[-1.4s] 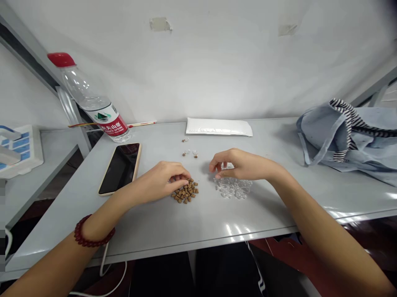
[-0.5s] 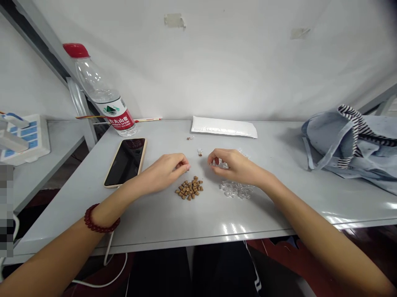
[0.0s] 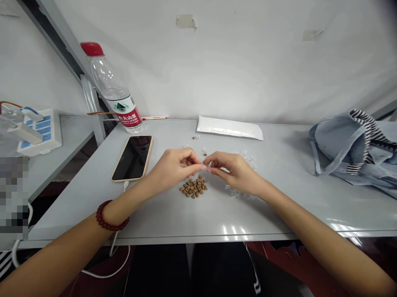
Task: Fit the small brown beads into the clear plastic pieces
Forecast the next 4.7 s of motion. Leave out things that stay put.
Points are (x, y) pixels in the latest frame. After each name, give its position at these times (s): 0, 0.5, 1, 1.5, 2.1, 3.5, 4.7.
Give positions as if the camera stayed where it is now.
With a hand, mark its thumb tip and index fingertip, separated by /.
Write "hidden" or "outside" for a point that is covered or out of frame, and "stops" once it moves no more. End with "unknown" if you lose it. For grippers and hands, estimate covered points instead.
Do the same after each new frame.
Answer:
small brown bead: (204, 167) (208, 168) hidden hidden hidden (198, 149) (198, 149)
small clear plastic piece: (208, 167) (211, 168) (208, 173) (200, 163) (192, 153) (194, 147) (194, 147)
small clear plastic piece: hidden hidden hidden hidden hidden (220, 160) (209, 168)
left hand: (206, 168)/(200, 169) (209, 170)/(200, 170) (212, 177)/(202, 178) (214, 175)/(190, 183) (193, 147)/(186, 162) (199, 171)/(199, 173) (210, 176)/(213, 161)
right hand: (210, 169)/(204, 169) (213, 169)/(204, 171) (213, 174)/(203, 180) (214, 173)/(205, 185) (223, 152)/(214, 151) (220, 165)/(216, 164) (211, 163)/(213, 160)

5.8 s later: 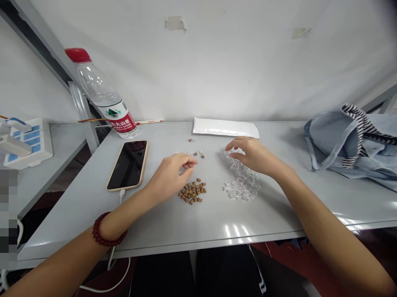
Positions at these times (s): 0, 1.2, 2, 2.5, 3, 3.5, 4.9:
small brown bead: hidden hidden (206, 174) (200, 167) (195, 161) stops
small clear plastic piece: hidden (218, 149) (209, 173) (210, 181) (189, 162) stops
left hand: (193, 168)/(197, 165) (204, 181)/(204, 180) (210, 179)/(206, 176) (213, 187)/(205, 183) (187, 163)/(178, 159) (184, 163)/(180, 145) (199, 184)/(201, 187)
right hand: (230, 154)/(226, 154) (220, 149)/(212, 147) (208, 169)/(204, 166) (207, 175)/(200, 167) (244, 129)/(244, 133) (240, 141)/(238, 140) (218, 160)/(215, 158)

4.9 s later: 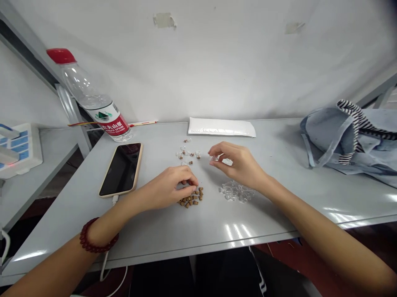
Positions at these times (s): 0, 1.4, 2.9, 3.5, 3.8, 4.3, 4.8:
small clear plastic piece: (212, 158) (204, 180) hidden hidden hidden hidden hidden
small brown bead: hidden hidden hidden hidden hidden (200, 189) (201, 173)
small clear plastic piece: hidden hidden hidden hidden hidden (219, 154) (204, 172)
left hand: (195, 187)/(198, 190) (201, 176)/(206, 177) (182, 165)/(186, 161) (187, 177)/(188, 179) (198, 186)/(198, 185) (197, 188)/(197, 192) (198, 175)/(200, 177)
right hand: (214, 161)/(211, 159) (205, 181)/(193, 160) (222, 157)/(214, 145) (232, 155)/(227, 153) (231, 155)/(226, 155) (219, 154)/(218, 151) (206, 170)/(203, 169)

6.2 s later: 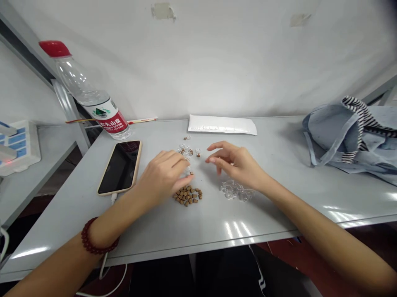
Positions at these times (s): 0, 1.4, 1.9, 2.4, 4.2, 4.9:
small clear plastic piece: hidden (221, 156) (204, 174) (205, 170) hidden hidden
left hand: (192, 173)/(187, 170) (199, 189)/(200, 191) (200, 174)/(201, 174) (204, 177)/(201, 178) (190, 166)/(186, 172) (189, 164)/(186, 169)
right hand: (211, 161)/(208, 154) (223, 160)/(217, 158) (207, 176)/(203, 169) (206, 171)/(205, 168) (225, 144)/(223, 144) unknown

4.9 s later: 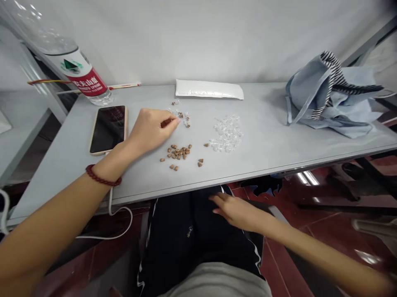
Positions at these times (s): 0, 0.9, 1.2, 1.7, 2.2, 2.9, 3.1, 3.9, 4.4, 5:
small brown bead: hidden hidden hidden hidden hidden (195, 143) (191, 127) (195, 122) (193, 125) hidden
small clear plastic piece: hidden hidden hidden hidden hidden (209, 136) (198, 120) (197, 123) (194, 128) hidden
left hand: (177, 120)/(175, 127) (178, 122)/(177, 130) (203, 158)/(210, 142) (203, 157)/(203, 153) (195, 148)/(196, 150) (192, 144)/(194, 148) (188, 131)/(193, 132) (194, 127)/(197, 131) (197, 130)/(194, 129) (178, 122)/(181, 115)

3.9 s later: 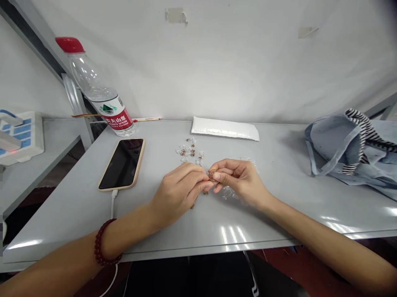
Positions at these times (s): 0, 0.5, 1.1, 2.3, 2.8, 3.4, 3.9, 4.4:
small brown bead: hidden hidden (206, 193) (208, 177) (207, 181) hidden hidden (206, 165)
small clear plastic piece: hidden hidden hidden (208, 183) (207, 185) (206, 184) (204, 172) (203, 161)
left hand: (208, 181)/(211, 186) (211, 185)/(208, 182) (191, 166)/(195, 159) (204, 177)/(207, 178) (205, 181)/(210, 185) (195, 184)/(210, 186) (199, 172)/(202, 174) (186, 170)/(189, 168)
right hand: (211, 175)/(210, 175) (207, 180)/(204, 181) (220, 189)/(215, 179) (212, 188)/(206, 177) (209, 189)/(201, 164) (209, 188)/(201, 171) (227, 154)/(225, 144) (236, 149)/(230, 147)

